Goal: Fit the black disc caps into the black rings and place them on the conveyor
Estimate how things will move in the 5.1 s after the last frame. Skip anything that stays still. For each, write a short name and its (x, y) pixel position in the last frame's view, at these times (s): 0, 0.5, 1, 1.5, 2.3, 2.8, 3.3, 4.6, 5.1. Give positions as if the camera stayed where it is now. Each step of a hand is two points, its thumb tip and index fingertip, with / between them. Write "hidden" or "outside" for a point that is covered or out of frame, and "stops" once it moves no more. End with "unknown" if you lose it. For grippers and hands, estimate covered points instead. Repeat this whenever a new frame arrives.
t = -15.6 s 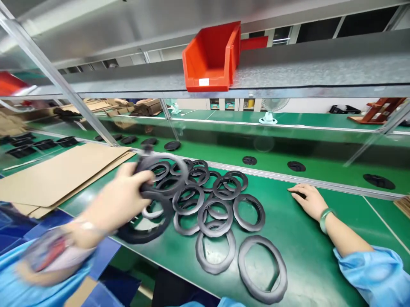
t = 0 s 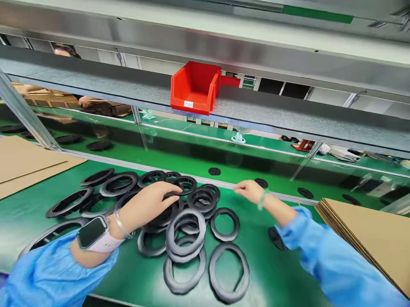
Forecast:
black disc cap: (215, 171) (212, 170) (247, 200) (250, 217) (245, 244) (244, 245) (243, 245) (240, 256) (238, 257)
black plastic ring: (184, 185) (185, 183) (183, 184) (211, 196) (233, 249) (234, 250) (233, 250) (236, 257) (235, 258)
left hand: (180, 199)/(183, 194) (182, 199)/(185, 189) (200, 173)/(191, 180) (206, 203)/(199, 194) (238, 274)/(225, 249) (238, 275)/(226, 255) (237, 276)/(225, 257) (235, 267)/(221, 244) (231, 260)/(223, 246)
right hand: (237, 192)/(236, 194) (213, 170)/(213, 170) (248, 204)/(246, 202) (244, 220)/(244, 216) (241, 250)/(236, 250) (241, 251)/(237, 252) (240, 252)/(238, 258) (237, 240)/(238, 236) (235, 251)/(237, 240)

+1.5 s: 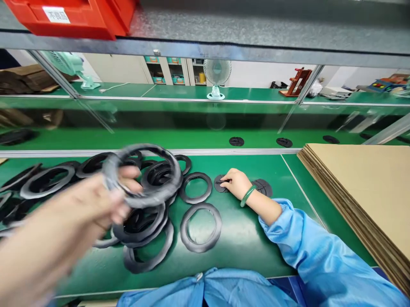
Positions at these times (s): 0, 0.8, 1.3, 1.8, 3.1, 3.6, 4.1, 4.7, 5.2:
black disc cap: (221, 183) (199, 222) (201, 222) (201, 222) (200, 231) (197, 234) (194, 240) (200, 190) (170, 135)
black plastic ring: (142, 176) (198, 223) (199, 223) (199, 223) (199, 231) (198, 232) (197, 237) (202, 191) (170, 135)
black plastic ring: (139, 221) (139, 221) (139, 221) (139, 221) (139, 221) (139, 221) (139, 221) (134, 214) (155, 215)
left hand: (133, 188)/(134, 175) (204, 244)/(193, 222) (204, 246)/(195, 227) (204, 246)/(193, 229) (197, 242)/(187, 218) (194, 235)/(189, 220) (195, 239)/(194, 223) (163, 205)/(154, 206) unknown
right hand: (221, 184)/(220, 181) (202, 225)/(200, 223) (203, 225)/(202, 224) (202, 226)/(204, 230) (203, 212)/(205, 207) (199, 225)/(203, 212) (196, 239)/(201, 221) (214, 172)/(208, 178) (173, 138)/(175, 135)

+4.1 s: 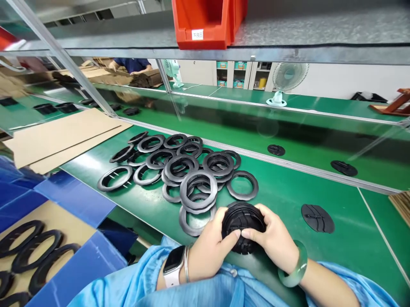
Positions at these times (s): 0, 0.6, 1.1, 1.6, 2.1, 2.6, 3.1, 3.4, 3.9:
black disc cap: (243, 229) (254, 186) (229, 127) (230, 133) stops
black plastic ring: (243, 228) (255, 187) (229, 127) (230, 133) stops
black plastic ring: (199, 189) (195, 185) (208, 193) (223, 201) (238, 210) (238, 213) stops
black disc cap: (276, 150) (276, 150) (276, 150) (267, 148) (254, 206) (240, 213) stops
left hand: (239, 229)/(239, 214) (216, 187)/(210, 185) unknown
right hand: (241, 230)/(246, 216) (271, 176)/(260, 180) (230, 133)/(232, 132) (265, 141)/(267, 145) (260, 200)/(259, 196) (250, 217)/(244, 213) (248, 218)/(245, 219) (247, 216)/(244, 213) (250, 219)/(243, 206)

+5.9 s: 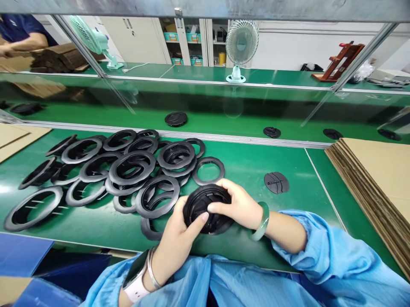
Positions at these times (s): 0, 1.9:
black plastic ring: (208, 210) (213, 125)
black disc cap: (209, 211) (213, 125)

